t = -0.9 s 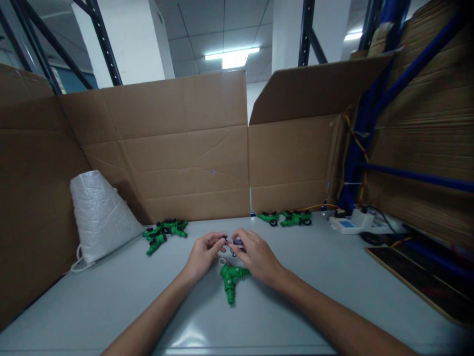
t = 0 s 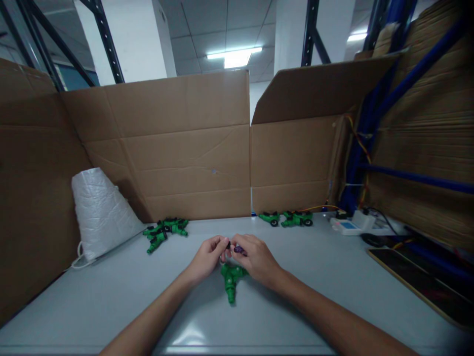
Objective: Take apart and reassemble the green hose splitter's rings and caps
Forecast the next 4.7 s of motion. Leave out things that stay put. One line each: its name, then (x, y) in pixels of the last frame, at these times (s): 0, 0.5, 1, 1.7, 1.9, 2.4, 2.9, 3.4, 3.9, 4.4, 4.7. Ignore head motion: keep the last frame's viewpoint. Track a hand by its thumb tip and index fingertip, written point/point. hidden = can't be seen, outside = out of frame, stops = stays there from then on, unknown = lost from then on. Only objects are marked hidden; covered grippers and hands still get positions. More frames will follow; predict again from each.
purple-handled screwdriver: (238, 249) (240, 244) (240, 244) (241, 247) (237, 252) (242, 240) (245, 232) (239, 238) stops
small black valve stem: (227, 245) (229, 240) (228, 243) (220, 241) (217, 232) (220, 236) (220, 240) (221, 241) (222, 239) (222, 238) (220, 235)
left hand: (229, 239)/(230, 251) (232, 245)/(232, 248) (232, 248)/(233, 244) (221, 233)/(222, 247) (221, 234)/(221, 239) (225, 239)/(223, 243) (225, 243)/(221, 241) (226, 244)/(222, 243) (225, 242)/(224, 240) stops
right hand: (236, 252)/(235, 254) (235, 245)/(234, 249) (234, 245)/(233, 248) (236, 249)/(234, 251) (236, 255)/(235, 255) (241, 242)/(238, 242) (242, 233)/(243, 236) (236, 243)/(235, 240) stops

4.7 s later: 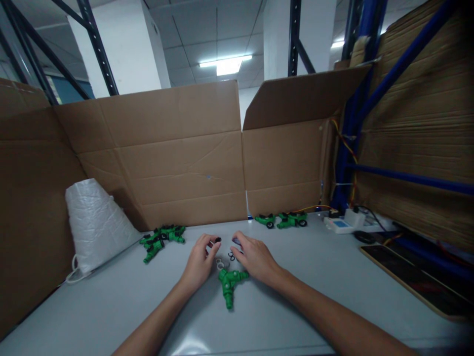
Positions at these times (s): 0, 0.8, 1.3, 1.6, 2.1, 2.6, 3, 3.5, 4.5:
purple-handled screwdriver: (236, 240) (235, 241) (235, 241) (236, 242) (237, 244) (241, 245) (242, 248) (249, 242) (245, 250)
left hand: (220, 244)/(221, 243) (220, 244)/(220, 246) (223, 248)/(221, 247) (221, 246)/(220, 247) (220, 247)/(219, 243) (218, 246)/(219, 241) (215, 242)/(218, 240) (218, 247)/(220, 246) (240, 278)/(236, 274)
right hand: (234, 248)/(232, 243) (233, 249)/(232, 245) (233, 250)/(232, 244) (233, 250)/(232, 244) (234, 246)/(234, 249) (235, 252)/(240, 247) (238, 257)/(244, 250) (245, 249)/(250, 244) (238, 253)/(244, 259)

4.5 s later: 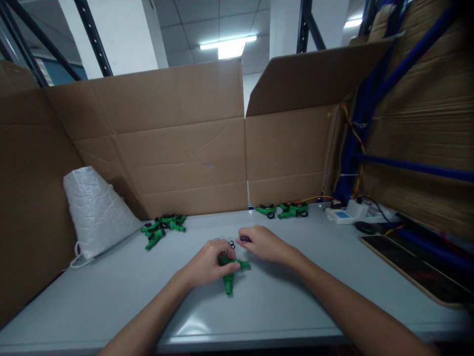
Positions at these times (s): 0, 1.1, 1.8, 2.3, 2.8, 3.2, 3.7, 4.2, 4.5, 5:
green hose splitter: (229, 269) (215, 235) (206, 236) (206, 245) (201, 248) (204, 250) stops
purple-handled screwdriver: (244, 238) (243, 231) (246, 226) (245, 233) stops
left hand: (240, 265)/(235, 262) (214, 225)/(219, 227) (214, 228)/(211, 229) (205, 231)/(205, 233) (194, 232)/(194, 239) (198, 229)/(195, 241) (202, 230)/(195, 244) (205, 234)/(195, 245) (203, 232)/(195, 243) (203, 232)/(195, 240)
right hand: (238, 241)/(243, 248) (237, 231)/(237, 232) (243, 227)/(244, 229) (244, 235)/(247, 234) (242, 238)/(244, 238) stops

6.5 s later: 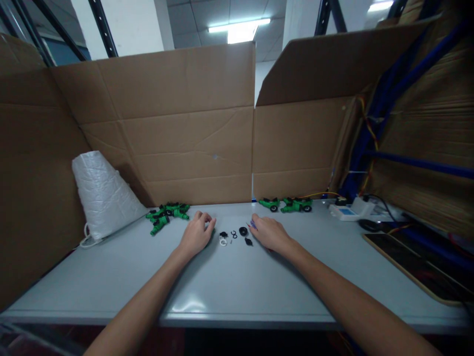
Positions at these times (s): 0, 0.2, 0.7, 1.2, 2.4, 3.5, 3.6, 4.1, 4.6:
purple-handled screwdriver: (253, 224) (253, 224) (253, 222) (253, 223) hidden (258, 233) stops
left hand: (213, 220)/(212, 224) (215, 221)/(213, 226) (219, 223)/(216, 230) (218, 225)/(216, 231) (211, 216)/(211, 226) (196, 208)/(186, 219) (193, 205)/(185, 218) (194, 205)/(185, 218) (196, 203)/(196, 216)
right hand: (252, 227)/(255, 225) (253, 228)/(256, 224) (253, 224)/(256, 221) (254, 227)/(255, 222) (254, 227)/(256, 225) (260, 213)/(258, 216) (261, 213)/(260, 215) (264, 213)/(263, 216) (257, 215)/(256, 217)

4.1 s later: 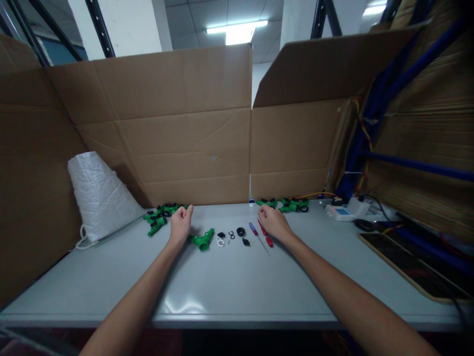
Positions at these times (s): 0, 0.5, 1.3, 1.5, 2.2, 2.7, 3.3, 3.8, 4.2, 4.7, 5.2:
green hose splitter: (203, 240) (203, 240) (203, 240) (203, 240) (203, 240) (203, 240) (205, 239) (207, 229) (209, 229) (208, 226) (208, 225)
left hand: (192, 206)/(183, 218) (194, 204)/(193, 217) (209, 216)/(200, 227) (208, 214)/(201, 225) (205, 218)/(200, 228) (204, 217)/(199, 227) (209, 250)/(204, 236) (214, 236)/(206, 230) (215, 237)/(209, 229) (213, 232)/(209, 227) (213, 231)/(209, 227)
right hand: (262, 213)/(261, 216) (255, 215)/(253, 217) (233, 236)/(232, 235) (228, 244)/(223, 242) (230, 250)/(226, 248) (230, 243)/(231, 246) (235, 239)/(233, 240) (240, 234)/(235, 233) (243, 229)/(234, 229) (240, 230)/(238, 217) (247, 223)/(248, 213)

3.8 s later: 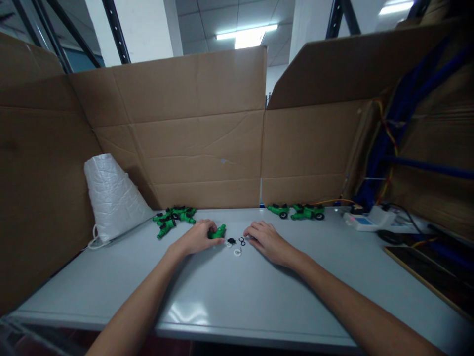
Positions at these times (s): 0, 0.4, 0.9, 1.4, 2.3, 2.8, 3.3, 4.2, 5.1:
green hose splitter: (217, 233) (219, 234) (217, 230) (217, 229) (218, 230) (219, 229) (220, 221) (238, 230) (234, 219)
left hand: (224, 241)/(216, 235) (225, 242)/(219, 233) (223, 237)/(219, 231) (223, 236)/(219, 231) (223, 239)/(219, 230) (224, 237)/(220, 230) (226, 231)/(223, 223) (241, 239)/(238, 221) (232, 223)/(229, 235)
right hand: (251, 240)/(246, 239) (254, 235)/(245, 234) (251, 236)/(249, 222) (258, 228)/(259, 218) (252, 238)/(250, 234) (250, 239)/(245, 231) (249, 234)/(245, 227) (250, 218)/(252, 225) (244, 226)/(250, 227)

